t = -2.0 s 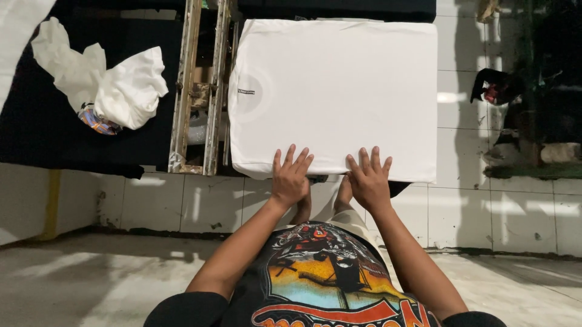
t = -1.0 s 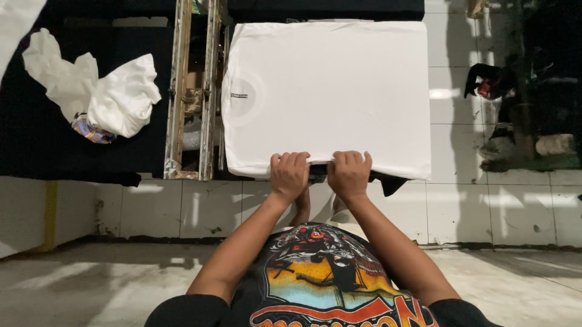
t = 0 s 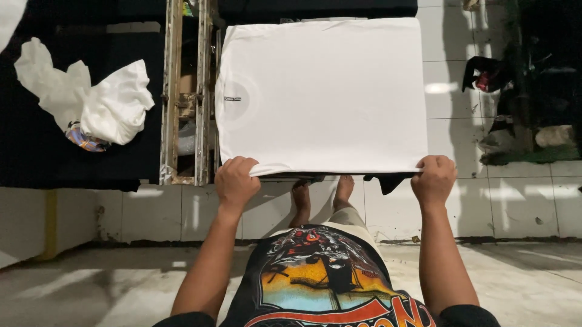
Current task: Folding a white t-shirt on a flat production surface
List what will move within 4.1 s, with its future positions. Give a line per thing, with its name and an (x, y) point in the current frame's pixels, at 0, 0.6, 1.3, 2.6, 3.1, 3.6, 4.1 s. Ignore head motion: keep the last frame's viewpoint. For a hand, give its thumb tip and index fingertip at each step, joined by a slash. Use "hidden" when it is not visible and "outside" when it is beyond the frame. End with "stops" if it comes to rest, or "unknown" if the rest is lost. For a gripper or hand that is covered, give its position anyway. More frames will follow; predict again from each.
white t-shirt: (321, 98) (325, 93) (331, 74) (328, 76) (325, 77) (320, 74) (317, 72)
left hand: (247, 173)/(256, 169) (243, 160)/(252, 161) (242, 125)/(252, 125) (254, 82)/(257, 79) (250, 76)/(245, 65) (228, 100)/(217, 86) (227, 132)/(220, 121)
right hand: (428, 169)/(421, 169) (454, 172)/(448, 172) (470, 127)/(472, 131) (442, 102)/(441, 83) (436, 94)/(440, 81) (415, 81)/(423, 68) (245, 96)/(231, 82)

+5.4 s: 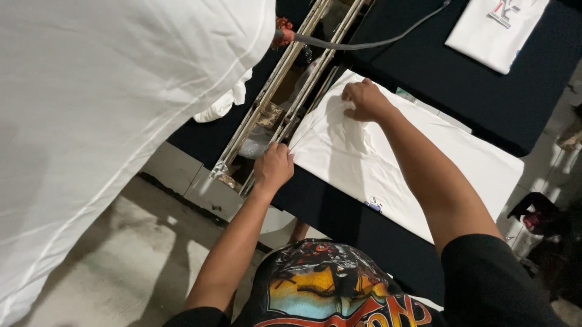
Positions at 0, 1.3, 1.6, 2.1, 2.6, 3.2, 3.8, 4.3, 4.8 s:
left hand: (291, 158)/(285, 158) (323, 144)/(327, 129) (354, 145)/(346, 121) (354, 146)/(347, 114) (295, 162)/(293, 149) (291, 157)/(286, 156) (302, 147)/(295, 146) (286, 160)/(283, 159) (344, 156)/(332, 127)
right hand: (344, 114)/(345, 101) (362, 108)/(347, 99) (361, 110)/(354, 106) (383, 124)/(362, 106) (384, 123)/(359, 99) (378, 108)/(357, 91) (373, 109)/(353, 92) (379, 108)/(354, 93) (372, 102)/(366, 83)

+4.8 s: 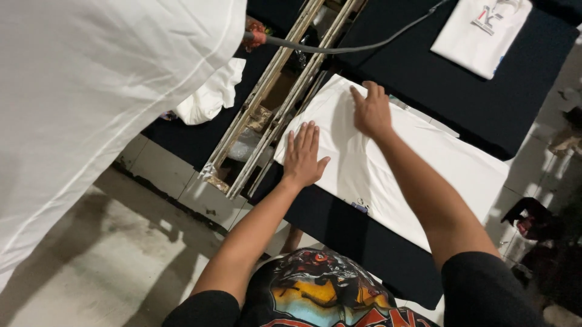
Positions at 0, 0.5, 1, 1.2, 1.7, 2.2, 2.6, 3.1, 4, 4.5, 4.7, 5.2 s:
left hand: (329, 158)/(317, 129) (329, 160)/(315, 128) (329, 141)/(344, 114) (342, 122)/(354, 96) (339, 147)/(340, 122) (315, 170)/(313, 142) (319, 182)/(312, 151) (369, 198)/(368, 168) (377, 200)/(377, 168) (409, 190)/(401, 184) (410, 186)/(401, 183) (445, 221)/(454, 212)
right hand: (358, 105)/(352, 87) (360, 124)/(378, 98) (331, 153)/(345, 124) (329, 152)/(348, 121) (342, 148)/(361, 122) (329, 169)/(342, 143) (356, 183)/(357, 167) (473, 230)/(484, 221) (488, 236)/(497, 225) (480, 253)/(494, 232) (481, 254)/(495, 232) (484, 241)/(498, 229)

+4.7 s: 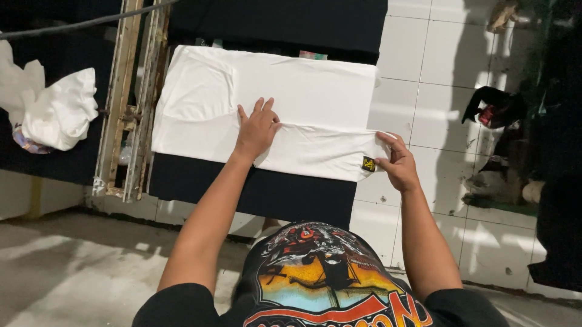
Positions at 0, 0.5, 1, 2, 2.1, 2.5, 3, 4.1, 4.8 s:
left hand: (283, 123)/(276, 123) (316, 143)/(322, 131) (331, 154)/(331, 125) (282, 158)/(275, 126) (280, 158)/(275, 126) (277, 161)/(273, 129) (231, 158)/(227, 127) (173, 156)/(164, 139) (182, 169)/(162, 148)
right hand: (371, 161)/(379, 135) (375, 147)/(386, 130) (339, 167)/(358, 139) (320, 158)/(338, 133) (297, 160)/(310, 137) (341, 157)/(364, 136) (280, 161)/(299, 134) (230, 168)/(242, 135) (230, 168)/(241, 136)

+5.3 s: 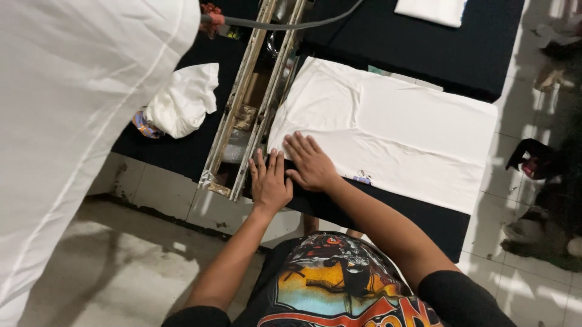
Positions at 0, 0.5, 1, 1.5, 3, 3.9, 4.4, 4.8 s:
left hand: (288, 178)/(281, 153) (301, 167)/(297, 142) (326, 127)/(318, 104) (334, 111)/(332, 83) (329, 160)/(321, 126) (410, 184)/(411, 155) (453, 192)/(458, 163) (437, 184)/(440, 156)
right hand: (284, 173)/(283, 141) (304, 165)/(308, 135) (331, 120)/(329, 96) (332, 122)/(342, 97) (415, 165)/(427, 144) (433, 196)/(440, 172) (480, 176)/(483, 156) (467, 162)/(469, 141)

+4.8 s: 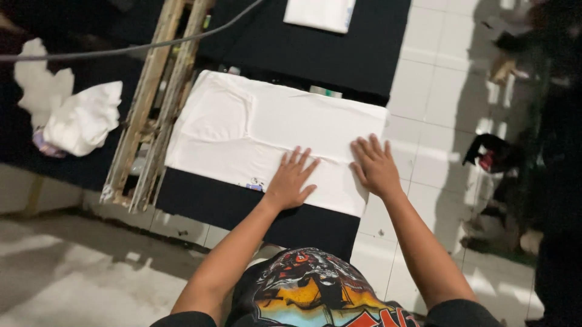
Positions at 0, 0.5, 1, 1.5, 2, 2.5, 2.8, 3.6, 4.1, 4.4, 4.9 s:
white t-shirt: (276, 141) (276, 141) (278, 141) (275, 141) (265, 137) (260, 134) (260, 135) (267, 136) (267, 136) (267, 136) (273, 138)
left hand: (316, 188)/(319, 160) (216, 161)/(195, 138) (206, 130)/(203, 115) (213, 92)/(220, 82) (185, 122)/(189, 118) (170, 152)/(173, 155) (166, 154)/(172, 157) (208, 148)/(185, 114) (220, 132)/(220, 115) (282, 107)/(289, 93) (297, 92)/(291, 89)
right hand: (352, 165)/(352, 144) (287, 149)/(284, 138) (237, 110)/(251, 100) (238, 112)/(240, 104) (236, 139)/(229, 133) (212, 163)/(212, 163) (210, 167)/(211, 166) (206, 166)/(228, 134) (272, 152)/(274, 131) (359, 123)/(364, 106) (369, 111)/(374, 108)

